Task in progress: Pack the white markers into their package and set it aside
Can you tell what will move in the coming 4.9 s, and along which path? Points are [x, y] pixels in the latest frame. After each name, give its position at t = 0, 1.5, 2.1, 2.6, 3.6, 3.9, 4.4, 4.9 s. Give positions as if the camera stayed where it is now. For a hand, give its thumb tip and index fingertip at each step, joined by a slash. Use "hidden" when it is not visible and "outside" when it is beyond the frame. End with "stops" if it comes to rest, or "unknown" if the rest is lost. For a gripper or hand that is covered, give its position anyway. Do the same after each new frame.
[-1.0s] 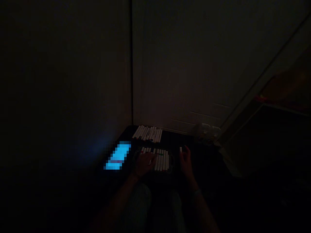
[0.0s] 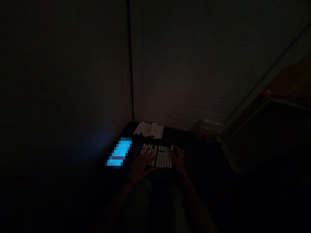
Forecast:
left hand: [155, 169]/[156, 157] [155, 169]/[156, 157] [154, 169]/[156, 157] [171, 177]/[174, 164] stops
right hand: [172, 151]/[174, 146] [173, 151]/[173, 148] [179, 152]/[178, 147] [176, 152]/[172, 148] [175, 152]/[171, 150] [175, 153]/[171, 150] [171, 155]/[168, 148] [167, 159]/[163, 152]

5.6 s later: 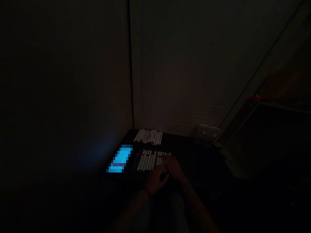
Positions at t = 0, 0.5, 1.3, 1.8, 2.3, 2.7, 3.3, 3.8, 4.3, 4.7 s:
flat marker case with handle and label: [154, 161] [154, 161] [156, 162] [158, 160] [160, 159] [162, 158] [162, 156] [163, 160] [161, 162] [161, 163]
left hand: [168, 175]/[170, 168] [144, 175]/[145, 167] [140, 161]/[138, 156] [148, 161]/[145, 156] [152, 160]/[150, 154] [159, 161]/[156, 154] [164, 165]/[161, 154] [155, 159]/[156, 154] [154, 153]/[156, 152] [153, 154]/[155, 155]
right hand: [167, 165]/[163, 158] [175, 161]/[174, 154] [176, 167]/[175, 159] [172, 165]/[176, 158] [172, 163]/[173, 157] [169, 162]/[171, 155] [167, 161]/[164, 155] [169, 162]/[172, 153] [173, 156]/[173, 151] [172, 159]/[172, 154]

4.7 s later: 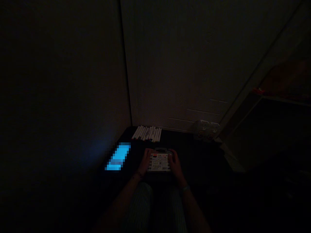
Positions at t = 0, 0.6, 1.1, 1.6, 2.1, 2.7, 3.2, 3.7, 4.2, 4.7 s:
flat marker case with handle and label: [159, 161] [160, 160] [160, 160] [160, 160] [161, 159] [162, 159] [165, 157] [165, 155] [162, 151] [164, 155]
left hand: [151, 152]/[154, 152] [151, 151]/[153, 153] [152, 151]/[154, 153] [151, 151]/[154, 152] [154, 153]/[156, 151] [154, 153]/[155, 149] [166, 170]/[166, 153] [163, 164]/[162, 149] [162, 158]/[161, 153] [156, 155]/[154, 151]
right hand: [171, 156]/[171, 151] [172, 156]/[169, 152] [172, 156]/[169, 152] [172, 156]/[170, 152] [174, 156]/[172, 152] [174, 156]/[172, 151] [177, 155]/[176, 151] [177, 155]/[175, 148] [169, 155]/[175, 146] [173, 155]/[177, 147]

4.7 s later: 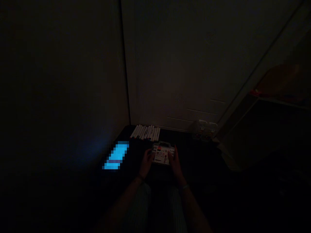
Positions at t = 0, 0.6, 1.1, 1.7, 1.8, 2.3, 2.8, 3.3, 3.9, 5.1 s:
flat marker case with handle and label: [163, 154] [161, 155] [162, 155] [162, 156] [162, 155] [162, 155] [162, 155] [162, 155] [161, 155] [184, 148]
left hand: [154, 154]/[153, 150] [152, 153]/[151, 149] [153, 154]/[152, 150] [154, 154]/[153, 150] [153, 154]/[153, 150] [153, 154]/[153, 150] [153, 154]/[153, 150] [153, 154]/[153, 149] [152, 154]/[152, 150] [157, 157]/[159, 156]
right hand: [172, 154]/[176, 146] [174, 153]/[174, 145] [175, 152]/[174, 146] [176, 153]/[175, 147] [176, 153]/[175, 146] [176, 153]/[174, 147] [175, 153]/[174, 147] [175, 153]/[174, 146] [163, 168]/[168, 151] [188, 155]/[187, 147]

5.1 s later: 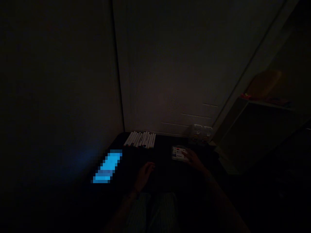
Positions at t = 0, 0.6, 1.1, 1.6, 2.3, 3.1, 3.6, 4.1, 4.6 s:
flat marker case with handle and label: [181, 154] [182, 150] [182, 148] [182, 145] [182, 143] stops
right hand: [185, 162]/[184, 153] [181, 162]/[180, 154] [178, 160]/[180, 151] [177, 155]/[180, 148] [177, 153]/[180, 146] unknown

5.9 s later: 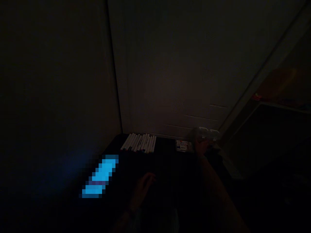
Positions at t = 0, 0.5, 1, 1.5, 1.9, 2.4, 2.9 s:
clear plastic container with handle: [201, 137] [200, 136] [196, 135] [173, 152] [162, 161] [159, 166] [161, 170]
left hand: [153, 178]/[155, 177] [153, 177]/[155, 177] [153, 178]/[156, 177] [153, 178]/[153, 169] [155, 180]/[149, 165] [154, 179]/[151, 165] [157, 183]/[155, 167]
right hand: [196, 139]/[207, 139] [196, 137]/[206, 136] [191, 139]/[203, 136] [169, 159]/[181, 152] [157, 171]/[170, 161] [153, 179]/[166, 168] [172, 172]/[178, 157]

